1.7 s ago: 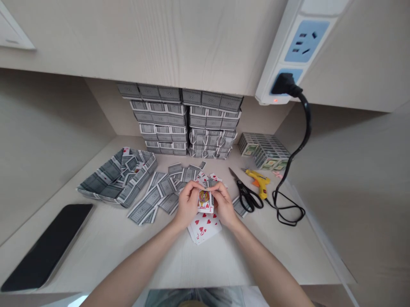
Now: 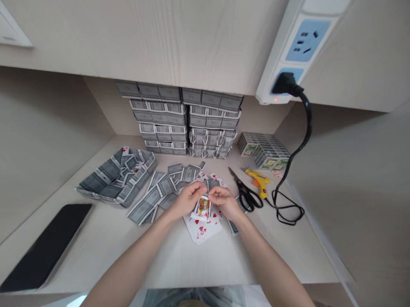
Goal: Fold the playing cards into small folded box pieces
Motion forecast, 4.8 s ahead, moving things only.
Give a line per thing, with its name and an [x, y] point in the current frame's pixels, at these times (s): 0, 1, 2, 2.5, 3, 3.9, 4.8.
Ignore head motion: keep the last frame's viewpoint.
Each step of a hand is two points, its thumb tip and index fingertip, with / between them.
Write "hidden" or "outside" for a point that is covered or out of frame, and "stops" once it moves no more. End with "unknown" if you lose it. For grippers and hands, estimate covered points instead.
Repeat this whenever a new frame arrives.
jack of hearts playing card piece: [202, 207] [204, 189] [201, 189] [202, 193] [202, 195] [205, 201] [206, 200]
left hand: [206, 188]/[201, 196] [207, 192]/[200, 189] [196, 183]/[199, 183] [196, 186]/[199, 188] [196, 187]/[198, 187] [198, 193]/[201, 194] [209, 188]/[213, 187]
right hand: [208, 197]/[209, 198] [213, 186]/[212, 185] [206, 193]/[208, 184] [208, 189]/[209, 189] [208, 189]/[208, 189] [208, 189]/[202, 197] [208, 190]/[200, 193]

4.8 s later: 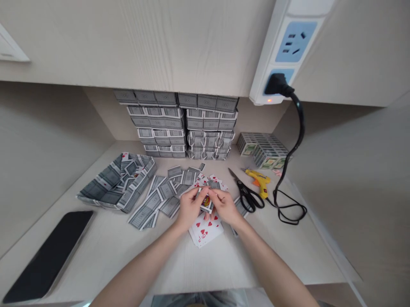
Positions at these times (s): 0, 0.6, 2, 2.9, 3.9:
jack of hearts playing card piece: [206, 202] [201, 201] [202, 199] [214, 185] [207, 191]
left hand: [208, 190]/[213, 189] [204, 186]/[207, 191] [199, 189]/[203, 184] [200, 188]/[197, 184] [201, 200]/[207, 183]
right hand: [208, 192]/[200, 195] [204, 197]/[198, 194] [206, 196]/[205, 197] [219, 182]/[215, 183] [212, 189]/[209, 182]

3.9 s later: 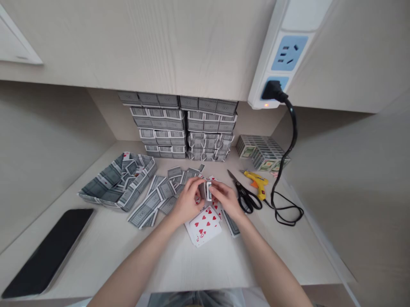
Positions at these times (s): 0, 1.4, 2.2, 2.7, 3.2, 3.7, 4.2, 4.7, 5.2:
red hearts number playing cards: [197, 207] [197, 207] [197, 207] [197, 207] [197, 207] [197, 207] [197, 207] [197, 207] [198, 189]
left hand: [200, 200]/[206, 183] [206, 201]/[213, 181] [204, 198]/[202, 180] [196, 197]/[207, 183] [196, 200]/[208, 185] [199, 198]/[206, 184] [205, 198]/[206, 180] [192, 189]/[190, 178] [200, 197]/[196, 183]
right hand: [211, 189]/[209, 183] [210, 191]/[209, 184] [211, 188]/[207, 184] [210, 189]/[205, 189] [210, 189]/[209, 193] [206, 195]/[203, 190] [210, 189]/[209, 188] [211, 192]/[207, 193] [210, 191]/[208, 192]

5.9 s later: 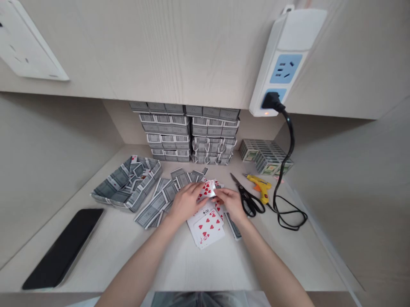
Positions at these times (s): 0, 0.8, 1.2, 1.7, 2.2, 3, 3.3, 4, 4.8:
left hand: [206, 198]/[207, 185] [202, 189]/[198, 175] [206, 193]/[200, 179] [203, 190]/[201, 190] [203, 189]/[202, 189] [205, 192]/[202, 191] [203, 192]/[201, 192] [204, 194]/[206, 192] [207, 194]/[204, 195]
right hand: [215, 190]/[213, 192] [209, 199]/[206, 199] [210, 198]/[209, 203] [213, 193]/[211, 194] [212, 195]/[210, 190] [212, 196]/[210, 191] [212, 196]/[209, 192] [215, 194]/[213, 191] [212, 196]/[213, 197]

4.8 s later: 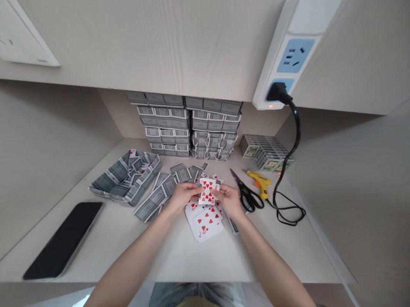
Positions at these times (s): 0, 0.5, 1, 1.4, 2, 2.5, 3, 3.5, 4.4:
red hearts number playing cards: [208, 191] [207, 191] [207, 192] [208, 191] [211, 189] [214, 185] [211, 187] stops
left hand: [206, 189]/[203, 190] [204, 186]/[200, 192] [202, 185]/[198, 197] [204, 185]/[201, 197] [207, 188]/[202, 200] [210, 192]/[202, 203] [208, 189]/[205, 190] [206, 188]/[202, 194] [206, 189]/[198, 198]
right hand: [211, 191]/[212, 192] [211, 191]/[211, 191] [210, 194]/[211, 192] [212, 192]/[213, 191] [215, 190]/[216, 189] [218, 187]/[219, 186] [216, 188]/[217, 188] [213, 191]/[215, 189] [214, 189]/[211, 190]

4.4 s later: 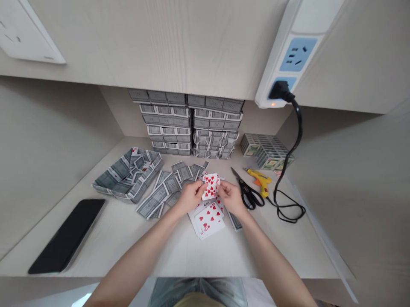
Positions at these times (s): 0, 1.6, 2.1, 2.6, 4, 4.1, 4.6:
left hand: [207, 187]/[200, 196] [213, 196]/[210, 201] [208, 190]/[204, 197] [207, 189]/[204, 196] [206, 184]/[200, 195] [208, 184]/[201, 196] [211, 187]/[206, 198]
right hand: [215, 187]/[212, 187] [220, 186]/[216, 184] [215, 186]/[213, 192] [216, 186]/[213, 188] [220, 182]/[213, 185] [225, 178]/[212, 182] [220, 183]/[217, 195]

